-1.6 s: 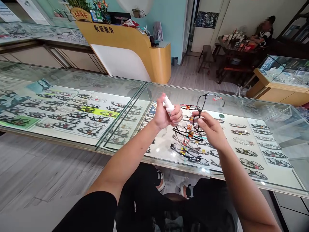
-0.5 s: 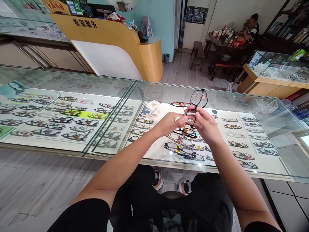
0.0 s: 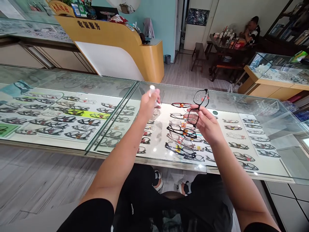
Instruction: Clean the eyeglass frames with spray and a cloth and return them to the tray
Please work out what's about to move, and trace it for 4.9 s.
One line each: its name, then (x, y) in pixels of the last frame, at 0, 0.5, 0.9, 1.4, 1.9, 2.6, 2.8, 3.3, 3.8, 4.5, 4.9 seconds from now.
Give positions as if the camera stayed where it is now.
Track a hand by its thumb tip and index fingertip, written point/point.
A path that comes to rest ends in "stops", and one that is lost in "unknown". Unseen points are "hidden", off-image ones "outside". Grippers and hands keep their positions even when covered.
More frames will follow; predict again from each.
small white spray bottle: (152, 93) (125, 93) (127, 96) (129, 97) stops
cream cleaning cloth: (156, 112) (156, 112) (156, 112) (156, 112) (155, 108) (155, 104) (156, 100) (157, 105) (156, 106) (158, 95) (170, 104)
left hand: (158, 89)/(158, 98) (133, 94)/(131, 93) (134, 97)/(132, 95) (138, 92)/(125, 85) (161, 111)/(154, 111) (156, 106)/(156, 104) (156, 108)/(157, 97) (158, 110)/(157, 104) (157, 111)/(153, 110) (157, 88)/(154, 85) (171, 97)/(169, 94)

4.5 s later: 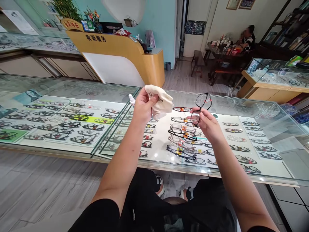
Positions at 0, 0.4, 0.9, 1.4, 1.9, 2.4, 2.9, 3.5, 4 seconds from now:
black-framed eyeglasses: (199, 110) (199, 110) (197, 110) (194, 112) (192, 116) (190, 118) (190, 118) (187, 119) (186, 120)
cream cleaning cloth: (160, 101) (171, 109) (168, 110) (176, 113) (176, 114) (177, 114) (178, 113) (175, 111) (175, 112)
left hand: (159, 94)/(156, 91) (171, 102)/(170, 99) (171, 101)/(173, 102) (183, 110)/(180, 111) (182, 109)/(181, 110) (189, 116)/(181, 114) (189, 117)/(179, 118) (187, 111)/(177, 114) (187, 113)/(175, 113)
right hand: (199, 112)/(193, 110) (199, 113)/(193, 110) (197, 113)/(191, 112) (194, 117)/(188, 116) (192, 120)/(187, 121) (191, 121)/(185, 126) (190, 121)/(185, 127) (187, 125)/(184, 132) (185, 127)/(183, 134)

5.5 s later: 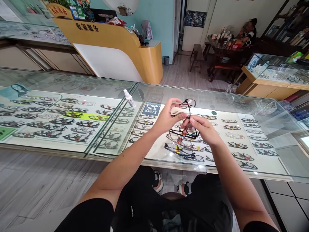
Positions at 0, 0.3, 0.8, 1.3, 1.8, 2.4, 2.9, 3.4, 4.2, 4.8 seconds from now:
black-framed eyeglasses: (189, 116) (188, 116) (188, 116) (188, 115) (189, 116) (187, 117) (186, 118) (186, 118) (197, 114) (194, 122)
cream cleaning cloth: (177, 111) (176, 112) (179, 108) (181, 101) (184, 106) (185, 109) (182, 111) (183, 110) (173, 98) (188, 102)
left hand: (189, 115)/(181, 105) (189, 115)/(176, 106) (187, 112)/(175, 114) (187, 111)/(182, 102) (186, 109)/(183, 110) (188, 118)/(185, 114) (183, 107)/(181, 113) (189, 116)/(184, 110) (181, 110)/(176, 104) (189, 125)/(190, 118)
right hand: (190, 119)/(185, 129) (188, 120)/(183, 128) (188, 119)/(182, 127) (189, 117)/(183, 125) (189, 118)/(183, 125) (187, 120)/(181, 128) (186, 121)/(181, 131) (185, 122)/(181, 131) (200, 112)/(191, 116) (196, 118)/(185, 124)

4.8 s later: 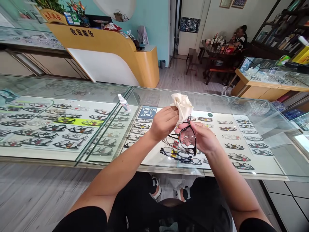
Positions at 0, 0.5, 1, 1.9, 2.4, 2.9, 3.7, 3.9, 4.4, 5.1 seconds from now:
black-framed eyeglasses: (188, 126) (179, 113) (189, 118) (188, 115) (185, 118) (186, 117) (184, 114) (182, 115) (188, 115) (203, 110)
cream cleaning cloth: (182, 106) (182, 120) (182, 128) (188, 133) (185, 138) (182, 135) (178, 132) (177, 133) (175, 132) (181, 119)
left hand: (183, 129)/(184, 121) (188, 121)/(182, 121) (192, 129)/(184, 118) (190, 125)/(184, 128) (191, 130)/(189, 127) (190, 124)/(188, 127) (185, 118)/(182, 126) (183, 120)/(180, 127) (177, 114)/(179, 121) (181, 119)/(182, 110)
right hand: (190, 122)/(179, 128) (200, 116)/(195, 118) (191, 118)/(186, 119) (190, 115)/(186, 117) (185, 119)/(181, 120) (186, 117)/(181, 118) (188, 116)/(184, 116) (189, 119)/(183, 117) (192, 117)/(186, 115) (204, 113)/(204, 114)

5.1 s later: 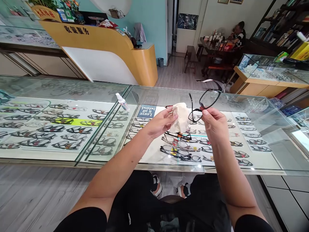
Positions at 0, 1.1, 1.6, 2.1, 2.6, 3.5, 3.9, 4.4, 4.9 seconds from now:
black-framed eyeglasses: (202, 108) (198, 103) (200, 104) (194, 107) (185, 117) (205, 107) (199, 115) (196, 117) (198, 106)
cream cleaning cloth: (180, 117) (176, 115) (174, 115) (180, 120) (180, 126) (187, 123) (180, 132) (178, 132) (173, 123)
left hand: (180, 117)/(181, 108) (174, 106)/(171, 109) (166, 106)/(168, 107) (176, 110)/(174, 110) (181, 115)/(180, 117) (180, 121)/(182, 109) (182, 118)/(185, 126) (182, 127)/(179, 126) (171, 119)/(169, 113)
right hand: (203, 111)/(203, 112) (198, 105)/(200, 109) (203, 106)/(203, 109) (196, 111)/(197, 113) (188, 121)/(190, 121) (209, 112)/(207, 111) (202, 119)/(201, 116) (200, 121)/(199, 120) (200, 107)/(202, 111)

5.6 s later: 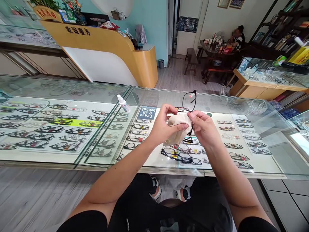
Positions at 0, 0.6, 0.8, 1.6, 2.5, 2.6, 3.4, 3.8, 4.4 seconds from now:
black-framed eyeglasses: (190, 113) (192, 112) (191, 111) (183, 111) (184, 111) (183, 111) (183, 113) (187, 110) (187, 110)
left hand: (188, 126)/(173, 114) (192, 127)/(188, 123) (193, 126)/(187, 128) (180, 113)/(184, 116) (183, 114)/(184, 120) (186, 119)/(185, 118) (184, 117)/(184, 117) (186, 124)/(189, 116) (185, 121)/(188, 117)
right hand: (189, 114)/(190, 118) (192, 114)/(194, 118) (191, 115)/(194, 118) (183, 117)/(181, 115) (185, 113)/(184, 114) (184, 113)/(183, 115) (184, 116)/(184, 117) (188, 113)/(188, 114) (188, 113)/(188, 114)

